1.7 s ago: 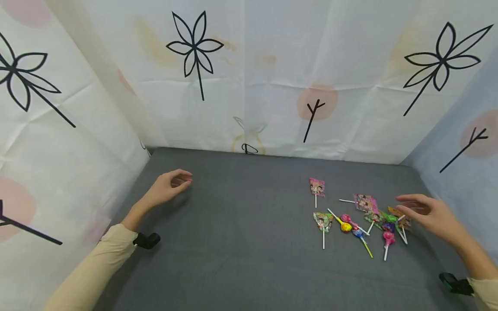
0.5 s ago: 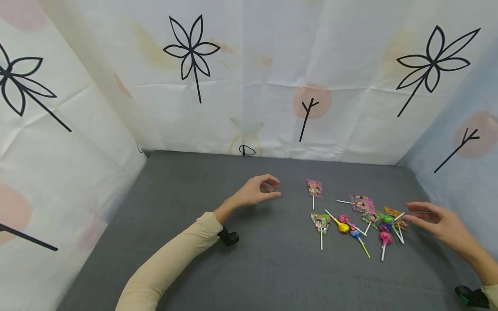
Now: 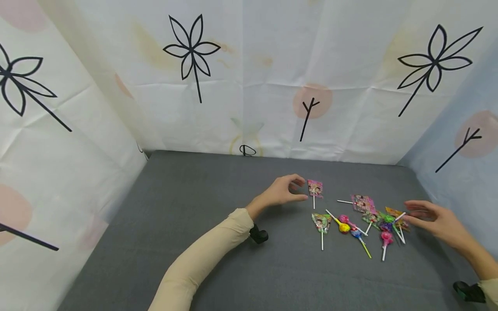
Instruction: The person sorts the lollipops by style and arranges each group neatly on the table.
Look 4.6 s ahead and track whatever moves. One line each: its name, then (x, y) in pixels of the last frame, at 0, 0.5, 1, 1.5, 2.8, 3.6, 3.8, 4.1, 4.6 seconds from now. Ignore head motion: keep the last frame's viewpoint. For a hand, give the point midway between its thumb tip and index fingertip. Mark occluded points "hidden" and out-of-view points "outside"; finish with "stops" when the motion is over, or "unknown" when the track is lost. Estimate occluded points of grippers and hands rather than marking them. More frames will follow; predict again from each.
pink flat wrapped lollipop: (315, 189) (315, 189) (315, 187) (315, 189) (313, 187) (304, 185) (297, 185) (283, 183) (258, 180)
left hand: (306, 192) (318, 188) (318, 186) (317, 187) (315, 185) (305, 183) (297, 182) (283, 180) (256, 177)
right hand: (404, 212) (405, 216) (402, 217) (400, 220) stops

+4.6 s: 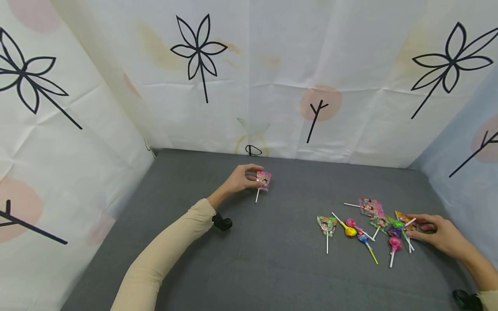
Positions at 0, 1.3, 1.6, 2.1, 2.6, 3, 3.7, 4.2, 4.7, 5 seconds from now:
pink flat wrapped lollipop: (263, 181) (239, 175) stops
orange flat wrapped lollipop: (406, 222) (406, 222) (406, 222) (406, 222) (406, 222) (405, 222) (409, 223) (415, 221) (416, 200) (411, 193)
left hand: (262, 178) (236, 171) stops
right hand: (409, 226) (409, 227) (408, 226) (410, 226) (408, 224) (408, 224) (411, 225) (413, 219) (421, 197) (417, 189)

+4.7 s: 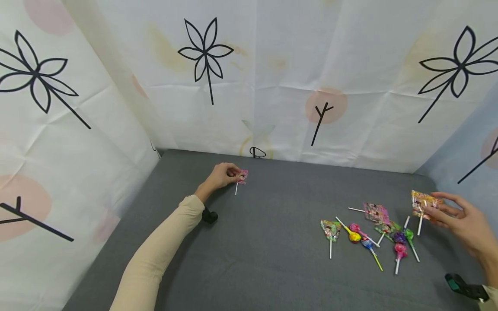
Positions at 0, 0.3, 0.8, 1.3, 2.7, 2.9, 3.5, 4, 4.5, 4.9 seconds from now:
orange flat wrapped lollipop: (423, 205) (418, 197) (396, 191) (355, 195) (288, 192) (283, 191) (272, 186) (266, 181) (260, 178) (256, 178)
right hand: (428, 202) (424, 194) (398, 192) (360, 193) (289, 191) (284, 190) (272, 184) (266, 178) (259, 176) (256, 175)

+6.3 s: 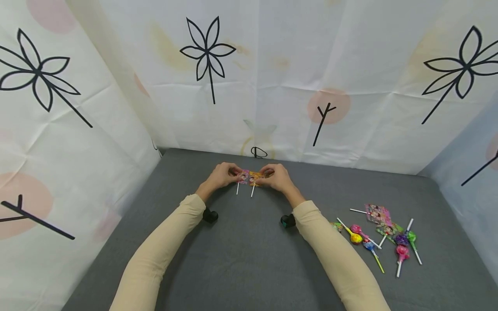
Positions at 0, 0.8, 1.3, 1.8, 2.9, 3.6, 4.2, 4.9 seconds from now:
right hand: (257, 177) (275, 164) (289, 168) (324, 176) (367, 202) (373, 207) (373, 211) (374, 205)

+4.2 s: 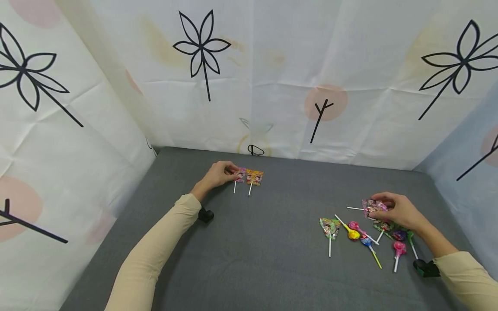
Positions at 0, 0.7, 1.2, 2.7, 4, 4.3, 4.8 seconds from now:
pink flat wrapped lollipop: (375, 209) (373, 206) (370, 195) (322, 183) (278, 181) (274, 181) (272, 179)
right hand: (370, 207) (371, 201) (373, 192) (321, 176) (279, 177) (275, 176) (273, 176)

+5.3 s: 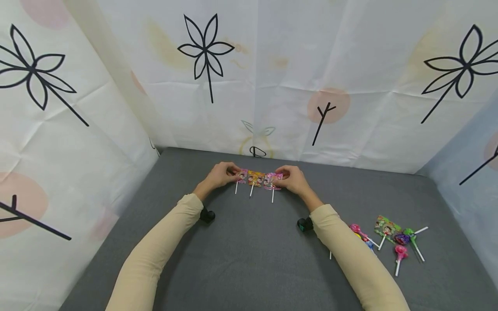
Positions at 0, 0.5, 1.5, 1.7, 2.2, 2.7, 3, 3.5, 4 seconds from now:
right hand: (273, 178) (278, 176) (313, 189) (318, 196) (330, 210) (330, 221) (329, 226) (328, 229) (328, 231)

